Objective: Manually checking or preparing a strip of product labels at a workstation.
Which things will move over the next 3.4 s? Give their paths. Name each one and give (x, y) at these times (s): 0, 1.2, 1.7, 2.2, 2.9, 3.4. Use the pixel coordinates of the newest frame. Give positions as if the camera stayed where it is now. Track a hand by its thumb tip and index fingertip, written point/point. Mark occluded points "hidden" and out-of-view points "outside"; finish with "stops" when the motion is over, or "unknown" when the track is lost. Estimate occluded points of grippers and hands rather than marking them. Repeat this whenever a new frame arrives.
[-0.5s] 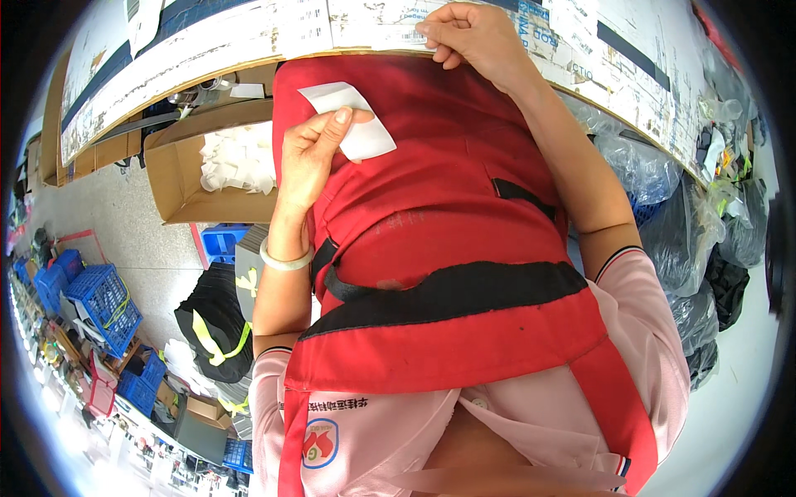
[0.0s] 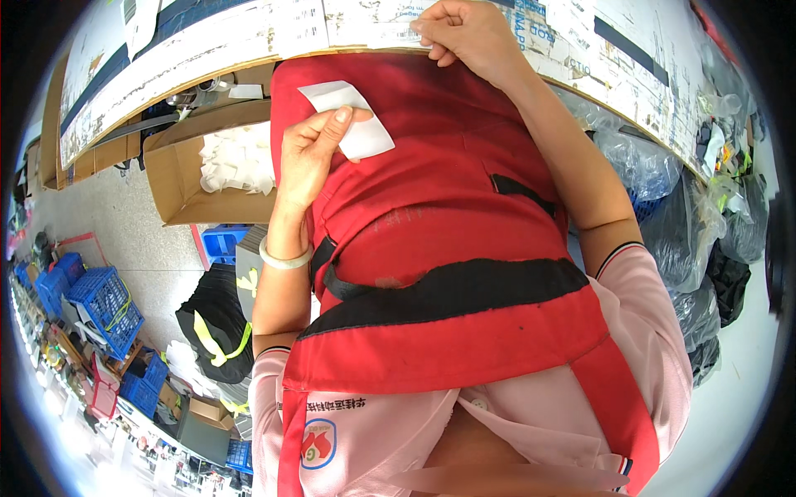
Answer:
blank white label backing paper: (347, 118) (245, 184) hidden hidden hidden hidden
white strip of printed labels: (296, 22) (296, 22) (296, 22) outside (339, 122) (346, 140)
left hand: (346, 112)/(368, 118) (224, 189)/(227, 183) (276, 21)/(254, 11) (257, 20)/(236, 6) (350, 98)/(356, 88) (362, 109)/(366, 97)
right hand: (422, 24)/(424, 32) (595, 42)/(600, 37) (455, 34)/(452, 24) (418, 54)/(414, 48) (378, 76)/(375, 78) (385, 105)/(373, 111)

